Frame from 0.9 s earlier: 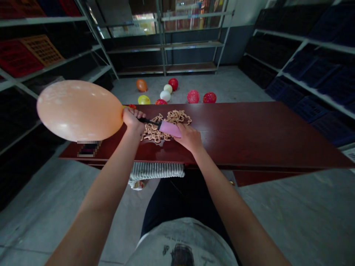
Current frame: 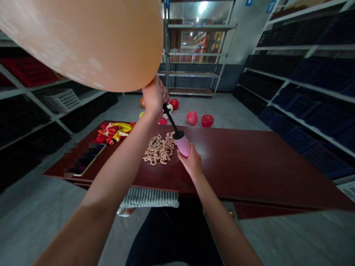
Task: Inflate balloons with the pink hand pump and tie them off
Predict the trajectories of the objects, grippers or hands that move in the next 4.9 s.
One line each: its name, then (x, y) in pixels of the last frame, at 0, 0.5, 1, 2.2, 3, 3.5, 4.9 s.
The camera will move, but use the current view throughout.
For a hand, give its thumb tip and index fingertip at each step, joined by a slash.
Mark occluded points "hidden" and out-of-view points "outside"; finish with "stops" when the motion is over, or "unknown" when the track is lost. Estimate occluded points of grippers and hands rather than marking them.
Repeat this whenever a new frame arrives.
peach printed balloon: (92, 37) (145, 82) (94, 124) (105, 105) (16, 128) (72, 76) outside
pink hand pump: (182, 144) (182, 143) (168, 153) (176, 142) (167, 149) (175, 143) (171, 146)
left hand: (155, 74)/(157, 88) (175, 110)/(172, 116) (136, 128)/(131, 134) (156, 119)/(156, 125) (105, 122)/(105, 132) (130, 86)/(136, 101) (104, 92)/(107, 106)
right hand: (178, 151)/(185, 145) (180, 150)/(186, 144) (174, 159)/(175, 151) (181, 149)/(183, 143) (172, 155)/(174, 148) (175, 152)/(180, 143) (174, 153)/(176, 145)

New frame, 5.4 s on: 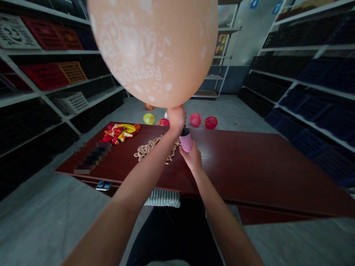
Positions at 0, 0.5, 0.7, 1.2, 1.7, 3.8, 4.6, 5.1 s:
peach printed balloon: (73, 72) (107, 76) (81, 97) outside (146, 43) hidden outside (119, 35)
pink hand pump: (186, 141) (177, 143) (174, 145) (178, 144) (185, 142) (179, 144) (170, 152) (181, 144)
right hand: (181, 147)/(187, 144) (177, 150)/(182, 144) (177, 152)/(180, 146) (176, 152)/(181, 145) (179, 149)/(185, 145) (177, 151)/(181, 143) (172, 158)/(174, 150) (177, 150)/(184, 143)

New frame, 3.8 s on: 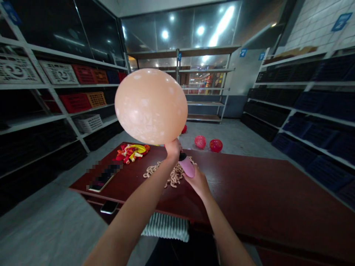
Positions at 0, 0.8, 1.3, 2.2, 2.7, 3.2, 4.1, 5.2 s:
peach printed balloon: hidden (59, 120) (149, 85) (88, 142) (92, 80) (85, 105) (75, 139) (160, 93)
pink hand pump: (187, 166) (177, 173) (189, 166) (177, 172) (183, 167) (193, 164) (175, 171) (193, 164)
right hand: (184, 173)/(189, 165) (180, 181)/(181, 171) (185, 172)/(191, 165) (182, 179)/(183, 169) (182, 175)/(186, 166) (186, 171)/(192, 165) (181, 178)/(182, 170) (186, 171)/(192, 166)

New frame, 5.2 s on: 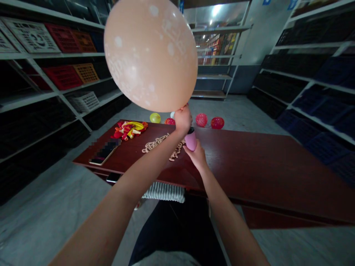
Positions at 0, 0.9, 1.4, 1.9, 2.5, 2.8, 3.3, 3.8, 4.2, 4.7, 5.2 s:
peach printed balloon: (151, 55) (107, 113) (157, 103) (176, 105) (197, 106) (186, 107) (176, 110) (184, 109) (192, 105) (190, 106) (187, 109)
pink hand pump: (191, 140) (192, 156) (187, 154) stops
left hand: (186, 106)/(186, 114) (134, 135)/(130, 143) (159, 138)/(165, 136) unknown
right hand: (184, 147)/(190, 142) (196, 162)/(200, 152) (188, 157)/(184, 149) (180, 147)/(173, 139) (187, 135)/(183, 130) (185, 135)/(184, 135) (184, 133)/(181, 135) (183, 131)/(181, 132) (190, 124)/(190, 125) (192, 123)/(191, 124) (189, 126)/(188, 127)

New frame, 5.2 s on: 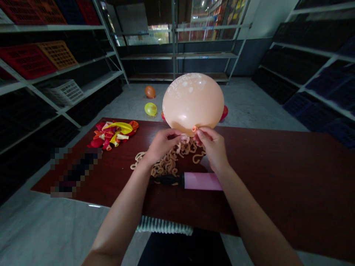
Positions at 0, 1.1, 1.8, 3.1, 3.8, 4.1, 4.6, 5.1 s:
peach printed balloon: (193, 104) (181, 109) (184, 109) (194, 99) (207, 68) (220, 77) (175, 70) (197, 69)
curly beige tie string: (185, 138) (196, 134) (198, 133) (193, 104) (190, 103) (206, 116) (246, 95) (228, 100)
left hand: (186, 137)/(185, 139) (192, 145)/(196, 134) (194, 145)/(194, 133) (190, 100)/(188, 102) (187, 82)/(188, 89) (193, 85)/(193, 95) (215, 117)/(222, 119) (204, 104)/(207, 93)
right hand: (197, 131)/(195, 132) (188, 141)/(186, 138) (190, 140)/(188, 136) (205, 103)/(205, 112) (182, 112)/(190, 114) (200, 100)/(211, 103) (224, 92)/(233, 98) (212, 94)/(218, 98)

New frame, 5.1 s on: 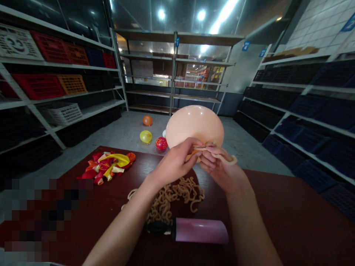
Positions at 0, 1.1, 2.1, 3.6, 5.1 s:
peach printed balloon: (195, 129) (198, 132) (192, 128) (199, 146) (205, 127)
curly beige tie string: (217, 155) (186, 146) (184, 145) (194, 147) (193, 143)
left hand: (200, 154)/(202, 145) (190, 139)/(188, 145) (189, 136)/(185, 146) (192, 144)/(191, 144) (201, 147)/(202, 139)
right hand: (206, 149)/(210, 152) (201, 148)/(196, 156) (190, 149)/(186, 150) (197, 149)/(193, 147) (202, 149)/(196, 151)

